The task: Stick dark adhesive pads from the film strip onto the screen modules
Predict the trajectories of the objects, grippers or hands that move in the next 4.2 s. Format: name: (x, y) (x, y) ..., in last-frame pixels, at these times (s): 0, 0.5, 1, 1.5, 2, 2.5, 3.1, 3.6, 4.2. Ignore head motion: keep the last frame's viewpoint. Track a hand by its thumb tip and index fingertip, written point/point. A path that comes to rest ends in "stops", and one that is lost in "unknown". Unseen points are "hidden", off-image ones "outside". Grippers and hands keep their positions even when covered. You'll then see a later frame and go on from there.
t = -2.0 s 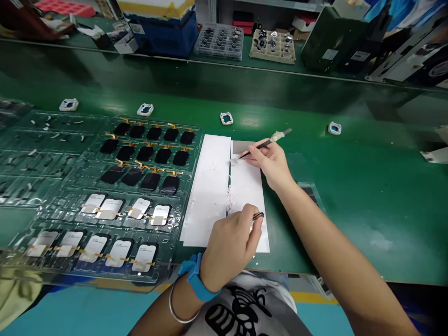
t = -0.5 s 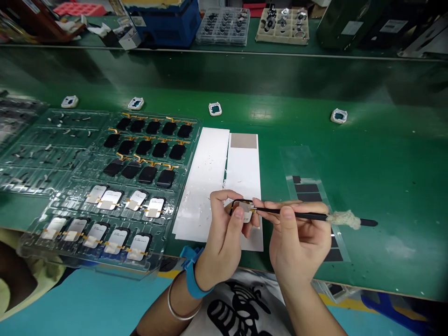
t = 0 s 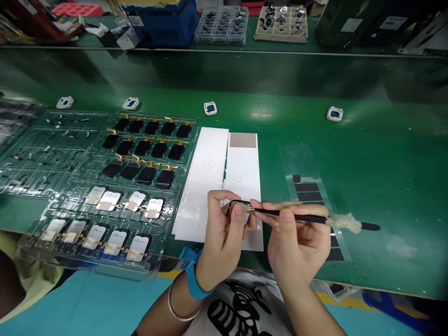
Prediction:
black tweezers with taped grip: (314, 219) (364, 161) (349, 164) (355, 162) (399, 251) (346, 241) (337, 234) (337, 238) (332, 242)
screen module with orange flex cable: (240, 211) (264, 225) (301, 220) (300, 221) (256, 211) (253, 201) stops
small dark adhesive pad: hidden (307, 178) (307, 178) (307, 176) (271, 210) hidden hidden hidden hidden
left hand: (238, 201)/(239, 203) (270, 227)/(272, 222) (292, 228)/(308, 211) (299, 225)/(303, 218) (262, 210)/(277, 190) (256, 210)/(262, 173) (256, 207)/(260, 172) stops
right hand: (286, 208)/(292, 212) (329, 167)/(342, 163) (316, 169)/(327, 165) (321, 165)/(336, 163) (302, 229)/(348, 237) (279, 214)/(307, 219) (279, 212)/(303, 214) (275, 214)/(300, 217) (270, 216)/(293, 220)

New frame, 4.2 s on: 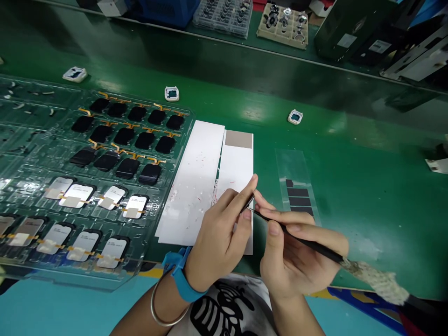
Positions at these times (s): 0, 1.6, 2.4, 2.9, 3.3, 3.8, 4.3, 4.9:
black tweezers with taped grip: (330, 255) (296, 243) (261, 252) (251, 237) (257, 241) (255, 234) (249, 243) (274, 206)
screen module with orange flex cable: (248, 203) hidden (22, 189) stops
screen module with orange flex cable: (83, 157) (93, 153) (226, 215) (224, 214) (222, 213) (221, 216) (221, 215) (224, 218)
left hand: (248, 209)/(257, 176) (90, 153)/(85, 153) (239, 218)/(246, 216) (235, 214)/(241, 214) (231, 210)/(236, 207) (232, 213)/(235, 213) (232, 214)/(239, 209) (231, 215)/(227, 215)
right hand: (266, 222)/(293, 230) (253, 220)/(274, 222) (260, 220)/(245, 215) (251, 208)/(245, 208) (247, 210)/(239, 205) (253, 207)/(249, 208) (245, 211)/(238, 205) (237, 213)/(241, 223)

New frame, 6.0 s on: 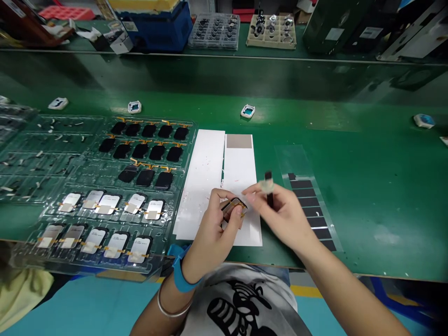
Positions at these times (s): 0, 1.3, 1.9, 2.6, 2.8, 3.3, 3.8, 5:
black tweezers with taped grip: (270, 194) (278, 132) (314, 165) (307, 215) (306, 214) (308, 218) (364, 157) (339, 160)
screen module with orange flex cable: (234, 208) (250, 217) (234, 208) (241, 210) (241, 209) (241, 210) (245, 215) (291, 215)
small beige adhesive patch: hidden (248, 144) (247, 179) (245, 211) (246, 211) (246, 212) hidden hidden
left hand: (239, 205)/(237, 205) (252, 219)/(255, 220) (235, 199)/(235, 202) (236, 204)/(243, 201) (238, 203)/(245, 202) (239, 202)/(243, 206) (256, 207)/(248, 211) (298, 218)/(299, 224)
right hand: (251, 194)/(248, 200) (258, 132)/(264, 136) (280, 159)/(286, 160) (277, 206)/(287, 210) (276, 206)/(286, 208) (278, 207)/(287, 210) (330, 160)/(344, 159) (316, 163)/(320, 163)

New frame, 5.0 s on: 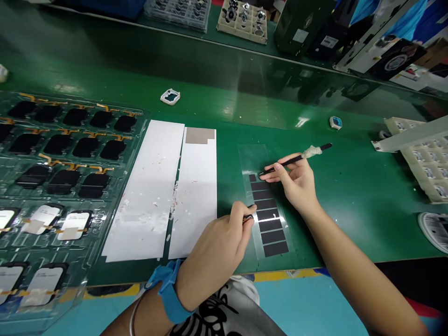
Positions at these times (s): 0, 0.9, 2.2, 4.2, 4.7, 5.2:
black tweezers with taped grip: (294, 160) (275, 259) (257, 261) (240, 260) (200, 267) (195, 255)
screen module with orange flex cable: (247, 218) (196, 209) (195, 206) outside stops
screen module with orange flex cable: (34, 176) (34, 176) (34, 176) (100, 220) (163, 226) (169, 224)
small dark adhesive pad: (259, 177) (177, 223) hidden hidden hidden hidden
left hand: (253, 221)/(254, 228) (201, 215)/(209, 177) (194, 215)/(204, 176) (70, 231)/(100, 221) (176, 220)/(184, 221) (183, 215)/(191, 211)
right hand: (273, 163)/(279, 162) (221, 229)/(236, 237) (213, 227)/(224, 237) (205, 227)/(181, 234) (202, 220)/(181, 214) (194, 215)/(183, 206)

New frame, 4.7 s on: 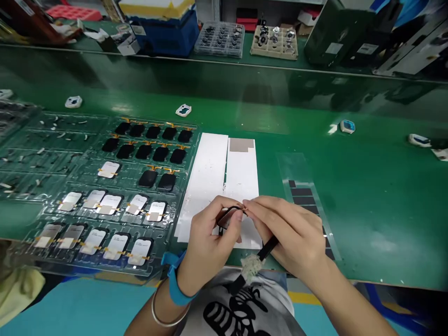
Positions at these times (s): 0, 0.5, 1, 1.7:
black tweezers with taped grip: (266, 250) (258, 241) (280, 195) (274, 218)
left hand: (240, 213)/(245, 214) (241, 210)/(247, 207) (235, 206)/(234, 209) (238, 207)/(236, 206)
right hand: (260, 214)/(247, 207) (252, 210)/(244, 202) (242, 199)/(243, 205) (244, 205)/(243, 213)

